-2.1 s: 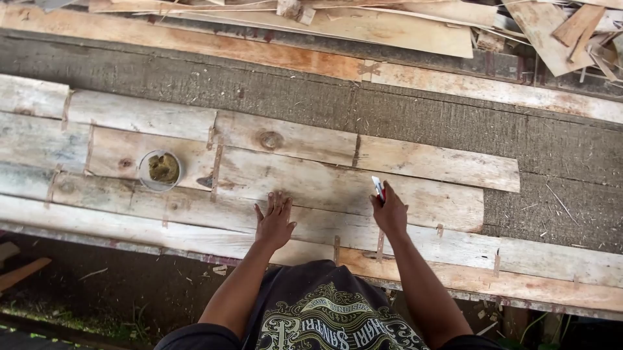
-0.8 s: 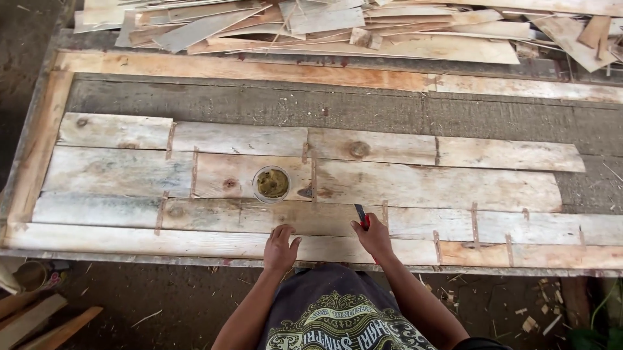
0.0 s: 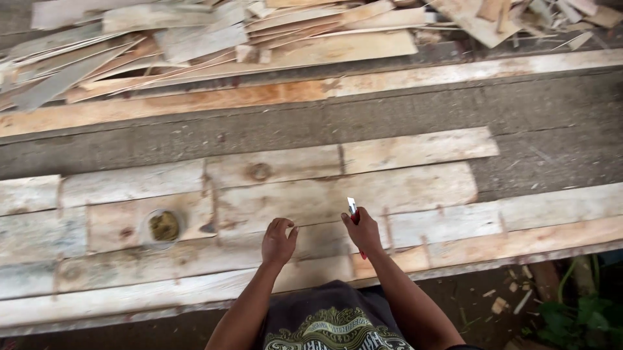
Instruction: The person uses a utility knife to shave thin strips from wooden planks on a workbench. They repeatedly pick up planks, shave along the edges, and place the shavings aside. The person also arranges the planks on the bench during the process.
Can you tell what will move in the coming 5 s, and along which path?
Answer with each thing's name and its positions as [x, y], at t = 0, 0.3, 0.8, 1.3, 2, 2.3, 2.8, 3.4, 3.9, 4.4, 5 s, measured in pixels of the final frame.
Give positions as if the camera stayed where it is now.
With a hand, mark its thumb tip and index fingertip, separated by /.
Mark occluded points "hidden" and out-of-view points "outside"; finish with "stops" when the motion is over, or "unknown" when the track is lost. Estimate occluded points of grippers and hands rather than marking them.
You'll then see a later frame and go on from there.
red utility knife: [355, 216] [405, 172] [421, 59] [407, 14] [428, 4] [438, 31] [452, 48] [409, 31] [425, 71] [435, 76] [437, 90]
roll of brown paper tape: hidden outside outside outside outside outside [414, 36] [376, 49] [380, 46] [390, 37] [374, 30]
strip of perforated brown tape: hidden hidden hidden hidden hidden hidden hidden hidden hidden [417, 62] [416, 76]
long narrow pale veneer strip: hidden outside outside outside outside [428, 1] [411, 22] [396, 18] [389, 20] stops
left hand: [296, 228]/[291, 227] [352, 189]/[347, 189] [371, 68]/[366, 63] [388, 34]/[383, 25] [387, 34]/[382, 28] [395, 33]/[385, 33] [376, 44]/[374, 49] [362, 78]/[358, 79] [388, 78]/[384, 81] [402, 58]/[403, 70] [385, 46]/[371, 38]
right hand: [343, 217]/[351, 221] [394, 177]/[401, 178] [413, 39]/[417, 40] [404, 4]/[405, 5] outside [440, 14]/[439, 19] [443, 35]/[443, 41] [397, 28]/[399, 30] [413, 54]/[417, 62] [430, 76]/[430, 80] [435, 97]/[439, 99]

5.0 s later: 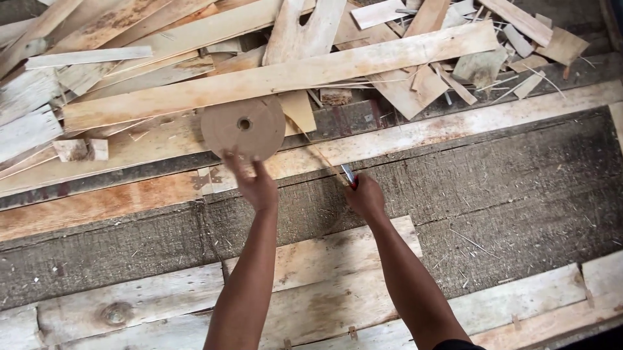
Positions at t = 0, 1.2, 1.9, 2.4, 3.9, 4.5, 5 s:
red utility knife: [350, 179] [329, 141] [306, 324] outside outside outside outside
roll of brown paper tape: [243, 124] [242, 126] [241, 149] stops
strip of perforated brown tape: [323, 158] [323, 211] [310, 286] outside outside outside outside
left hand: [257, 153]/[235, 143] [302, 130]/[303, 130] [286, 307]/[277, 297] outside outside outside outside
right hand: [348, 190]/[354, 190] [321, 132]/[319, 135] [281, 324]/[283, 316] outside outside outside outside

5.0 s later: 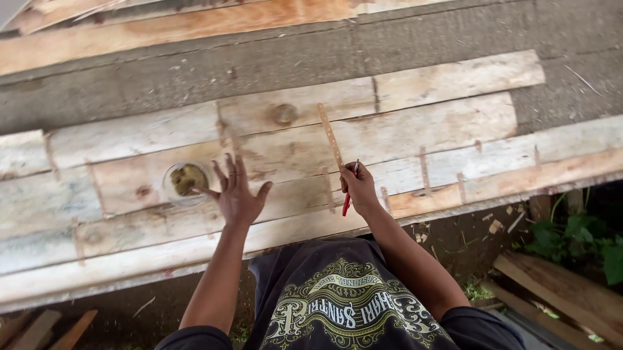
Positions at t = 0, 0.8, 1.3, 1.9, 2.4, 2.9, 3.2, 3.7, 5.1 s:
red utility knife: [350, 189] [390, 167] [392, 166] [391, 168] [391, 167] [391, 167] [394, 174] [412, 154] [382, 86]
strip of perforated brown tape: [333, 144] [382, 130] [381, 132] [380, 133] [379, 135] [379, 136] [379, 146] [379, 154] [381, 149]
left hand: [267, 185]/[237, 156] [371, 116]/[368, 93] [369, 119]/[370, 95] [368, 122]/[373, 96] [367, 125]/[373, 103] [369, 126]/[372, 103] stops
right hand: [341, 168]/[343, 170] [385, 148]/[384, 150] [385, 148]/[385, 151] [383, 150]/[382, 153] [382, 150]/[382, 152] [383, 149]/[382, 153] [383, 154]/[382, 159] [402, 154]/[406, 162] [376, 88]/[367, 74]

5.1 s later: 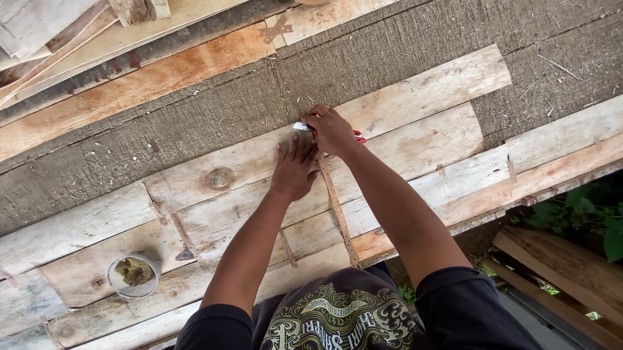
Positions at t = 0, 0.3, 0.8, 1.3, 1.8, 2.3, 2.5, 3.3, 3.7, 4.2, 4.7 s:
red utility knife: [323, 131] [326, 130] [326, 129] [344, 127] [381, 130] [375, 128] [374, 127] [371, 126] [370, 128] [336, 152] [337, 154]
right hand: [316, 134]/[303, 121] [317, 134]/[307, 119] [318, 133]/[307, 120] [331, 134]/[326, 106] [366, 144]/[361, 105] [364, 139]/[360, 103] [363, 139]/[360, 102] [362, 139]/[359, 101] [364, 139]/[360, 106] [326, 163]/[341, 154] [327, 168]/[343, 154]

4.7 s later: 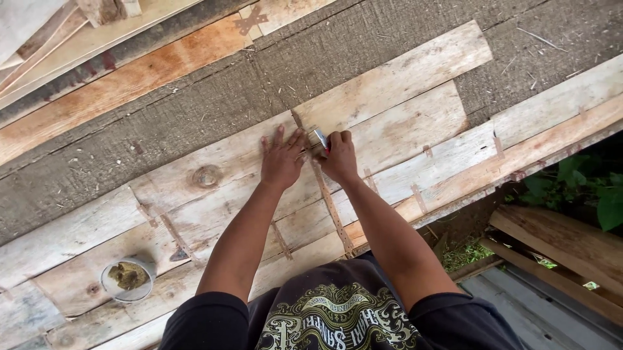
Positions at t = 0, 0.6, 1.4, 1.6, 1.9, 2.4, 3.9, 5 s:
red utility knife: [324, 144] [324, 143] [326, 143] [326, 143] [325, 143] [326, 143] [328, 175] [344, 188]
strip of perforated brown tape: [328, 197] [328, 197] [329, 196] [329, 196] [328, 195] [329, 197] [335, 209] [338, 216]
right hand: [315, 159]/[330, 144] [318, 156]/[330, 143] [320, 156]/[330, 143] [319, 158]/[329, 142] [320, 157]/[329, 142] [319, 158]/[330, 142] [320, 185]/[330, 180] [336, 194]/[340, 192]

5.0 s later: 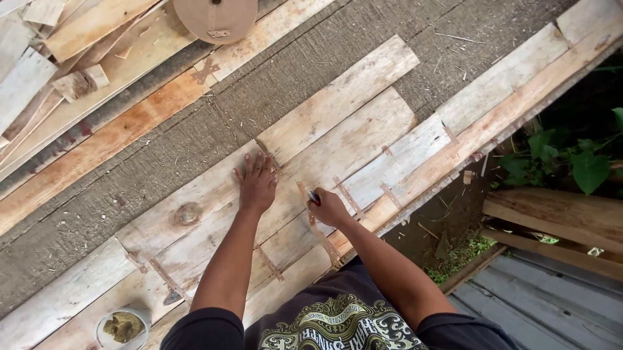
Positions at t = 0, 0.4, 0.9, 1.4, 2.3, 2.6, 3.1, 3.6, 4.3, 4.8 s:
red utility knife: [315, 198] [304, 229] [258, 283] [227, 321] [180, 328] [55, 337] outside outside outside outside
strip of perforated brown tape: [315, 226] [294, 232] [241, 267] [187, 306] [183, 311] hidden hidden hidden [208, 315] [208, 315]
gray and tan veneer plank: hidden hidden hidden hidden outside outside outside outside [7, 301] [92, 303]
left hand: [276, 177]/[270, 155] [283, 222]/[272, 205] [220, 280]/[224, 276] [157, 348]/[146, 338] outside outside outside outside outside/[35, 345] outside/[123, 307]
right hand: [309, 205]/[313, 202] [287, 211]/[291, 212] [232, 274]/[239, 267] [198, 327]/[203, 314] [145, 325]/[154, 319] [5, 331]/[18, 322] outside outside outside [196, 346]/[195, 343]

